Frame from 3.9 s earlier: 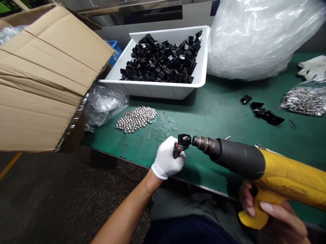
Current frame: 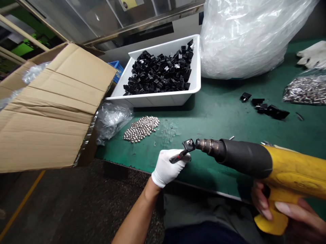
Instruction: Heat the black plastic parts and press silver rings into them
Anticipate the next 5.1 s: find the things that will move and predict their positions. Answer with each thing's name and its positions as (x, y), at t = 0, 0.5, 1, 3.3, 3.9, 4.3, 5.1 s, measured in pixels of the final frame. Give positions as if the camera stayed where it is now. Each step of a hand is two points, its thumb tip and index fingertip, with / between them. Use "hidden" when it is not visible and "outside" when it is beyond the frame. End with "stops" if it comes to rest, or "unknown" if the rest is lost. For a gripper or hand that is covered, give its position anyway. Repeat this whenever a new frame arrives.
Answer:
black and red pliers: (179, 156) (180, 156) (180, 157) hidden (187, 155) (188, 156) (193, 166)
black plastic part: (189, 145) (190, 145) (191, 147) hidden (194, 141) (195, 143) (201, 152)
metal hex key: (231, 138) (231, 138) (231, 138) hidden (221, 140) (214, 140) (214, 155)
silver ring insert: (190, 143) (191, 143) (193, 145) hidden (194, 140) (195, 143) (204, 150)

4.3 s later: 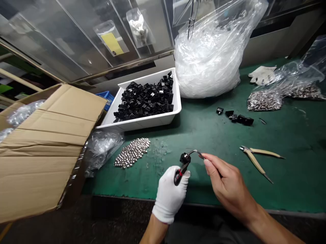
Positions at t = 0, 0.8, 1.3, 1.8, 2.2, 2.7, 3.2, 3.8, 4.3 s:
black and red pliers: (181, 173) (186, 183) (185, 183) (181, 181) (180, 179) (179, 177) (185, 175) (180, 178) (182, 174)
black plastic part: (185, 159) (191, 166) (188, 164) (182, 162) (180, 160) (179, 159) (184, 161) stops
metal hex key: (199, 153) (203, 168) (200, 169) (193, 166) (190, 164) (189, 164) (195, 167) (187, 167) (192, 165)
silver ring insert: (185, 159) (194, 164) (191, 162) (185, 160) (182, 158) (181, 158) (188, 160) (183, 160) (186, 160)
left hand: (187, 173)/(182, 179) (193, 184)/(188, 192) (191, 182)/(189, 189) (187, 181)/(186, 188) (186, 179)/(185, 187) (184, 178)/(184, 184) (180, 181)/(185, 190) (177, 181)/(181, 172) (181, 181)/(184, 190)
right hand: (207, 164)/(200, 156) (209, 175)/(202, 170) (204, 175)/(199, 170) (197, 175)/(193, 169) (194, 173)/(192, 169) (193, 171)/(187, 174) (198, 175)/(191, 175) (187, 172)/(177, 172) (191, 174)/(192, 185)

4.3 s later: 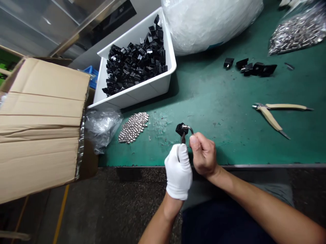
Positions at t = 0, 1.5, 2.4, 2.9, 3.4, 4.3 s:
black and red pliers: (183, 141) (184, 144) (184, 150) (185, 152) (182, 151) (185, 158)
black plastic part: (181, 129) (186, 130) (197, 142) (198, 147) (195, 146) (197, 150)
metal hex key: (192, 131) (199, 134) (211, 144) (213, 146) (212, 144) (215, 142)
silver ring insert: (185, 127) (192, 128) (201, 141) (204, 145) (200, 145) (201, 146)
left hand: (182, 148)/(186, 156) (187, 147)/(185, 151) (191, 155)/(180, 152) (191, 158)/(179, 152) (188, 157)/(179, 151) (191, 163)/(187, 163)
right hand: (191, 139)/(193, 150) (201, 142)/(195, 155) (214, 149)/(218, 166) (217, 151)/(229, 166) (214, 151)/(233, 161) (223, 148)/(231, 165)

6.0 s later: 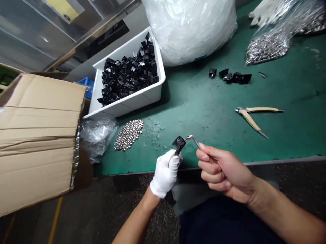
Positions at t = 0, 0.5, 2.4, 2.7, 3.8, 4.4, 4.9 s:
black and red pliers: (176, 154) (169, 153) (132, 187) (138, 183) (107, 115) (194, 132) (192, 138)
black plastic part: (179, 143) (170, 143) (131, 177) (136, 175) hidden hidden hidden
metal hex key: (197, 143) (194, 141) (133, 120) (134, 120) (194, 130) (251, 65) (245, 69)
left hand: (176, 156)/(180, 163) (169, 157)/(175, 161) (127, 192)/(142, 184) (132, 188)/(147, 181) (111, 112)/(110, 109) (193, 147)/(202, 138) (192, 155)/(200, 139)
right hand: (201, 145)/(207, 160) (197, 142)/(200, 158) (128, 120)/(135, 123) (130, 122)/(138, 123) (198, 134)/(200, 139) (245, 80)/(249, 71) (244, 71)/(243, 77)

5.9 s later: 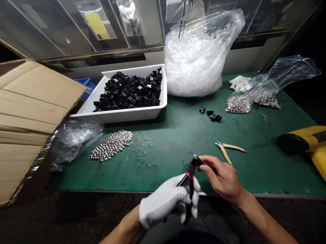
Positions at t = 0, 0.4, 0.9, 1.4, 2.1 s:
black and red pliers: (188, 182) (179, 175) (170, 166) (181, 181) (180, 183)
metal hex key: (194, 155) (210, 150) (207, 158) (201, 153) (201, 153)
black plastic part: (197, 162) (187, 160) (177, 154) (195, 168) (197, 168)
left hand: (191, 204)/(200, 192) (188, 177)/(189, 176) (169, 170)/(173, 161) (178, 192)/(183, 192) (179, 193)/(191, 179)
right hand: (204, 168)/(201, 160) (213, 163)/(210, 157) (216, 164)/(214, 154) (194, 177)/(187, 162) (194, 182)/(190, 161)

